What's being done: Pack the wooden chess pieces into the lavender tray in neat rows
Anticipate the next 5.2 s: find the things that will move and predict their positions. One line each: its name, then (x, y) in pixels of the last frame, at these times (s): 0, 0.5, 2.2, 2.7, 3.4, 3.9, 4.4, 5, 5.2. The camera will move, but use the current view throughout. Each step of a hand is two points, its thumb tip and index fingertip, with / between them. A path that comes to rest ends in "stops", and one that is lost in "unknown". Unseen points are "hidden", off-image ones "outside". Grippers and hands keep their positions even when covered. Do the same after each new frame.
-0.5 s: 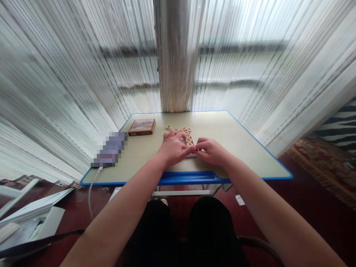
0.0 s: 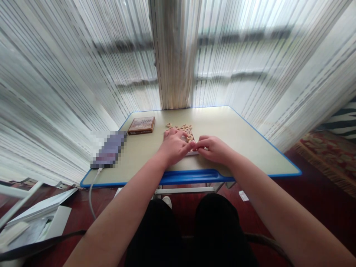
left hand: (196, 143)/(191, 150) (195, 145)/(191, 151) (157, 123)/(165, 129) (164, 135)/(169, 132) (165, 130)/(166, 132) (165, 123)/(167, 121) (168, 121)/(172, 123) (166, 123)/(169, 124) (162, 130)/(168, 125)
right hand: (198, 148)/(192, 152) (197, 147)/(193, 152) (195, 128)/(185, 126) (192, 133)/(188, 132) (191, 132)/(187, 131) (194, 129)/(188, 128) (196, 128)/(186, 129) (192, 129)/(184, 129) (191, 127)/(185, 126)

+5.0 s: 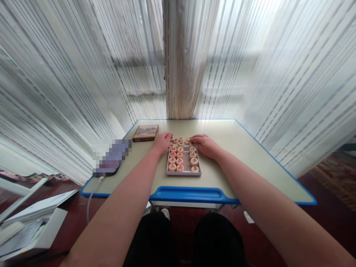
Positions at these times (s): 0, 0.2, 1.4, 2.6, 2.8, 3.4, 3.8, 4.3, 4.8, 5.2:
round wooden chess piece, black character: hidden (193, 139) (201, 152) stops
round wooden chess piece, dark character: hidden hidden (179, 135) (177, 136) (177, 136) (185, 138) (188, 137) (189, 140) (193, 158) (193, 164)
left hand: (170, 133)/(174, 134) (166, 139)/(172, 135) (181, 137)/(178, 132) (179, 136)/(176, 133) (181, 137)/(178, 134) (189, 141)/(186, 135) (191, 142)/(189, 136) (192, 145)/(190, 140) (196, 162)/(195, 157) (198, 172)/(197, 166)
right hand: (196, 141)/(188, 140) (195, 139)/(189, 137) (197, 130)/(200, 129) (201, 136)/(200, 132) (199, 137)/(199, 138) (189, 136)/(189, 140) (191, 136)/(191, 140) (191, 139)/(192, 143) (202, 141)/(196, 141) (200, 141)/(195, 143)

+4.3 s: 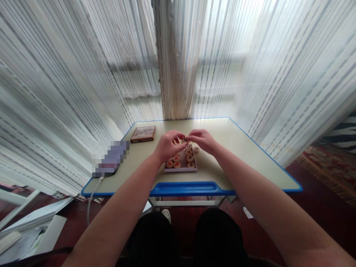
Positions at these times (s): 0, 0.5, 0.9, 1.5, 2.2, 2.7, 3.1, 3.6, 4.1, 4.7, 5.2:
round wooden chess piece, dark character: (184, 139) (189, 155) (189, 161) (187, 161) hidden hidden hidden hidden (183, 139) stops
left hand: (187, 143)/(185, 139) (191, 158)/(190, 154) (194, 167)/(192, 163) (190, 164)/(190, 165) (189, 158)/(188, 163) (173, 137)/(173, 141) (174, 137)/(175, 140) (175, 138)/(179, 138) (185, 139)/(184, 137) stops
right hand: (186, 137)/(187, 141) (197, 140)/(192, 140) (195, 139)/(191, 141) (196, 139)/(191, 141) (196, 139)/(192, 140) (202, 139)/(197, 138) (195, 140)/(193, 140) (187, 139)/(187, 137) (184, 140)/(185, 140) (185, 138)/(187, 132) (185, 136)/(187, 133)

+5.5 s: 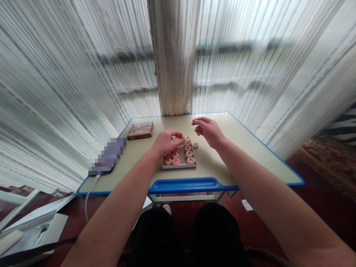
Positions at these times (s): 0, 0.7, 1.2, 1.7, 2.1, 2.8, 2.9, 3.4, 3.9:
left hand: (182, 140)/(182, 136) (183, 144)/(181, 141) (182, 145)/(182, 142) (176, 138)/(177, 137) (170, 135)/(173, 136) (168, 133)/(170, 136) (169, 133)/(171, 136) (170, 134)/(172, 137) (167, 132)/(172, 136)
right hand: (193, 121)/(193, 122) (194, 121)/(194, 122) (194, 121)/(194, 122) (195, 120)/(194, 121) (190, 135)/(183, 137) (180, 149)/(180, 152) (180, 149)/(180, 152) (181, 147)/(179, 150) (185, 133)/(185, 137)

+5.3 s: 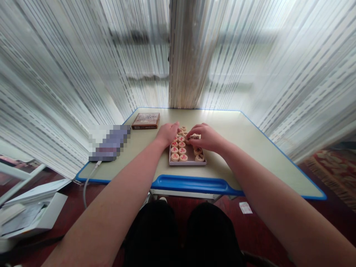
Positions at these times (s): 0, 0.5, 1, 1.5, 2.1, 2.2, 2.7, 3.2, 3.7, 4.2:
round wooden chess piece, black character: (205, 143) (205, 143) (205, 143) (201, 136) (200, 137) (200, 137) (194, 128) (195, 127) (196, 128) (195, 131)
round wooden chess piece: hidden hidden (178, 135) (177, 132) (167, 129) (166, 128) (187, 126) (188, 129) (186, 127) (189, 132)
left hand: (178, 121)/(180, 132) (177, 115)/(180, 132) (175, 116)/(180, 131) (175, 116)/(179, 130) (167, 129)/(168, 128) (167, 129)/(168, 128) (191, 129)/(189, 125) (193, 133)/(194, 123) (193, 133)/(192, 125) (197, 134)/(191, 130)
right hand: (188, 140)/(186, 139) (193, 133)/(190, 133) (208, 137)/(202, 135) (206, 137)/(199, 133) (203, 139)/(196, 137) (202, 138)/(196, 136) (194, 127)/(191, 130) (199, 124)/(196, 132) (199, 126)/(196, 131) (195, 123)/(196, 134)

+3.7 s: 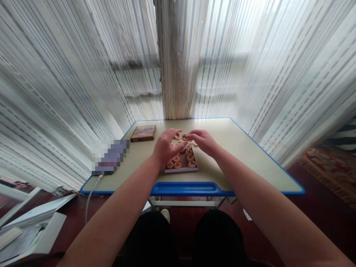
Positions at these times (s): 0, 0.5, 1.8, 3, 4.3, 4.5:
round wooden chess piece, black character: (185, 137) (184, 140) (184, 141) (183, 154) stops
left hand: (184, 141)/(183, 134) (188, 142)/(183, 139) (186, 145)/(183, 139) (185, 155)/(184, 149) (179, 152)/(183, 154) (178, 147)/(183, 147)
right hand: (188, 135)/(187, 139) (185, 133)/(187, 142) (186, 141)/(192, 139) (195, 130)/(197, 133) (195, 137)/(193, 139) (193, 143)/(189, 141)

